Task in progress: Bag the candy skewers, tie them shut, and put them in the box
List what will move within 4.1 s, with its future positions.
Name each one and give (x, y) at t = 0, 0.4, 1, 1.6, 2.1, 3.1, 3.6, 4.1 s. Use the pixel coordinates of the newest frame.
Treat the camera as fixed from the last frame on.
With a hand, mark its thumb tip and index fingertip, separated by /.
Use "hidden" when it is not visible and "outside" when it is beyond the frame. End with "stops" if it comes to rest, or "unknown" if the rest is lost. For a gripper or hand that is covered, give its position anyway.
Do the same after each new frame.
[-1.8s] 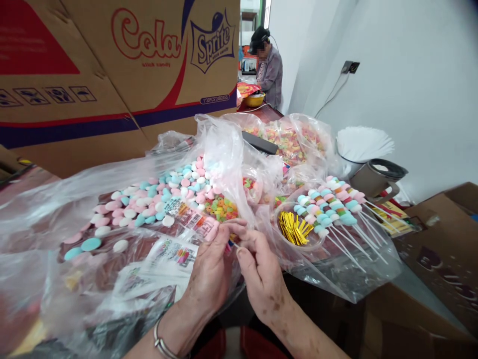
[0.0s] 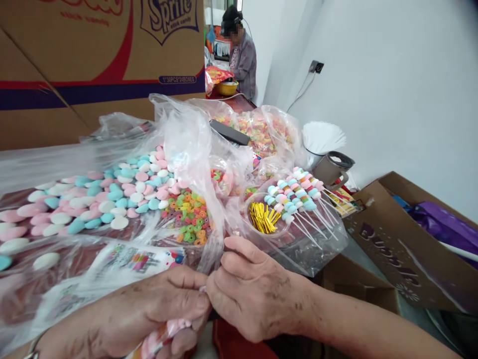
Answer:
wrapped candy skewer: (163, 337) (188, 270) (184, 287) (218, 294) (212, 289) (172, 295) (190, 285) hidden
left hand: (213, 299)/(201, 327) (211, 266)/(201, 276) (210, 245)/(200, 262) (233, 250)/(228, 265) (229, 250)/(223, 265) (212, 279)/(217, 278) (210, 267)/(216, 266) (214, 236)/(221, 239)
right hand: (218, 298)/(215, 294) (249, 223)/(245, 234) (257, 203)/(256, 209) (247, 212)/(255, 209) (228, 225)/(235, 225) (219, 270)/(214, 278) (221, 258)/(215, 260) (223, 232)/(216, 231)

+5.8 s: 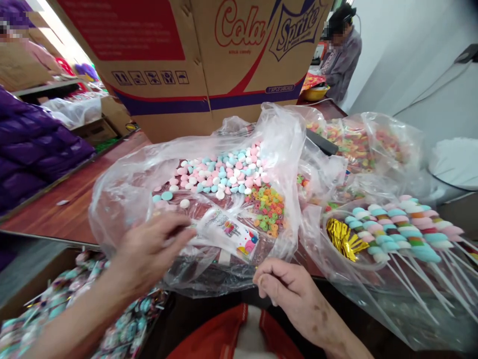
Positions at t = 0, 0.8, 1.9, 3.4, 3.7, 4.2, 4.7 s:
clear printed candy bag: (227, 231) (245, 237) (297, 247) (269, 241) (267, 243) (260, 256) (258, 248)
pastel marshmallow skewer: hidden hidden hidden (331, 254) (318, 252) (299, 263) (290, 252)
left hand: (191, 237)/(191, 231) (243, 223)/(237, 231) (299, 244)/(290, 253) (278, 236)/(272, 245) (289, 260)/(281, 260) (297, 286)/(282, 270) (290, 267)/(297, 250)
right hand: (258, 276)/(256, 292) (264, 250)/(272, 226) (367, 241)/(349, 241) (404, 275)/(377, 261) (380, 268)/(361, 261) (357, 272)/(344, 276) (329, 269)/(322, 281)

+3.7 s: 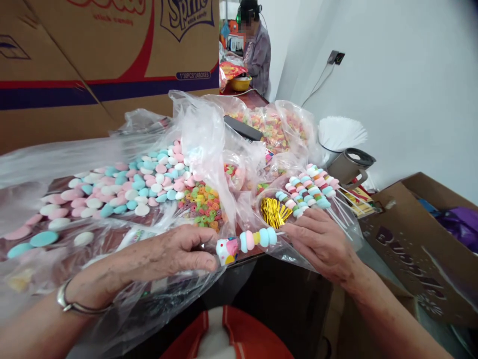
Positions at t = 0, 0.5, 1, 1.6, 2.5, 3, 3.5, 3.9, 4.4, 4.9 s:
clear printed candy bag: (196, 255) (185, 275) (187, 265) (161, 217) (158, 211) (160, 209) (164, 209) (161, 207) (161, 204) (176, 204)
pastel marshmallow skewer: (249, 241) (233, 260) (225, 252) (205, 234) (200, 232) (197, 232) (202, 230) (198, 230) stops
left hand: (220, 263)/(217, 264) (229, 286)/(219, 275) (226, 268)/(232, 246) (174, 204)/(184, 205) (165, 192)/(178, 198) (170, 190)/(176, 199) (176, 192)/(182, 201) (174, 192)/(179, 200) (170, 192)/(178, 200) (190, 196)/(196, 205)
right hand: (293, 235)/(281, 235) (278, 247)/(272, 253) (260, 254)/(257, 266) (248, 253)/(236, 257) (236, 255)/(231, 273) (235, 259)/(221, 255) (234, 253)/(229, 270) (236, 255)/(225, 251) (225, 259)/(220, 271) (224, 259)/(215, 264)

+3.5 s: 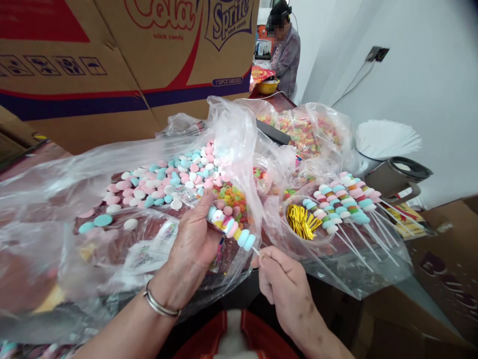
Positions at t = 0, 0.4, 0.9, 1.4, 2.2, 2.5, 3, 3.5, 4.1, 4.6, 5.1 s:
clear printed candy bag: (200, 204) (197, 202) (197, 200) (210, 201) (201, 200) (204, 201) (208, 201) (213, 201) (198, 206) (200, 209) (198, 210)
pastel marshmallow skewer: (232, 228) (229, 228) (226, 227) (228, 226) (231, 226) (232, 227) (229, 227) (228, 226) (222, 231) (223, 231) (225, 227)
left hand: (212, 190)/(216, 198) (209, 189)/(214, 197) (206, 189)/(213, 197) (223, 195)/(228, 204) (210, 188)/(218, 196) (215, 192)/(222, 200) (215, 193)/(222, 202) (224, 198)/(227, 206) (211, 190)/(210, 198) (212, 195)/(214, 204) (212, 195)/(214, 205)
right hand: (262, 255)/(256, 272) (264, 258)/(253, 252) (253, 260)/(248, 271) (252, 261)/(242, 264) (261, 256)/(255, 269) (256, 255)/(255, 272) (250, 257)/(248, 271) (247, 260)/(246, 276) (248, 262)/(246, 282) (253, 260)/(246, 276) (253, 249)/(249, 263)

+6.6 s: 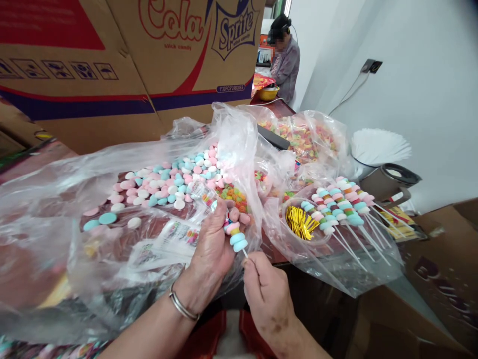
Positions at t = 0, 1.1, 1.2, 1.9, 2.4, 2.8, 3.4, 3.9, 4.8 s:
clear printed candy bag: (217, 206) (198, 208) (199, 201) (216, 187) (202, 203) (203, 205) (205, 203) (215, 202) (213, 213)
pastel marshmallow skewer: (232, 229) (228, 226) (229, 223) (234, 221) (225, 227) (227, 227) (223, 228) (230, 226) (223, 225)
left hand: (224, 197)/(231, 205) (215, 196)/(218, 201) (221, 200)/(219, 201) (218, 198)/(230, 195) (209, 185)/(212, 191) (217, 189)/(217, 199) (218, 189)/(221, 199) (235, 203)/(236, 210) (231, 202)/(232, 212)
right hand: (245, 264)/(245, 277) (253, 251)/(249, 269) (250, 258)/(249, 270) (253, 257)/(249, 275) (250, 255)/(243, 272) (250, 259)/(244, 275) (242, 258)/(239, 275) (247, 257)/(239, 266) (243, 246)/(237, 261)

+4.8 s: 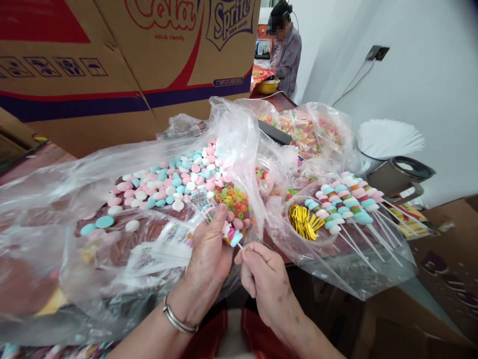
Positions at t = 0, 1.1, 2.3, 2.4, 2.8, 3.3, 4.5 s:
pastel marshmallow skewer: (223, 228) (221, 230) (215, 223) (214, 223) (213, 217) (210, 225) (210, 222)
left hand: (231, 204)/(232, 214) (203, 192)/(208, 199) (210, 200)/(221, 207) (210, 199)/(219, 206) (222, 201)/(228, 207) (205, 197)/(208, 203) (207, 200)/(216, 204)
right hand: (245, 249)/(239, 266) (252, 256)/(241, 259) (243, 250)/(235, 251) (241, 249)/(235, 250) (247, 252)/(238, 262) (249, 258)/(245, 278) (246, 253)/(243, 273)

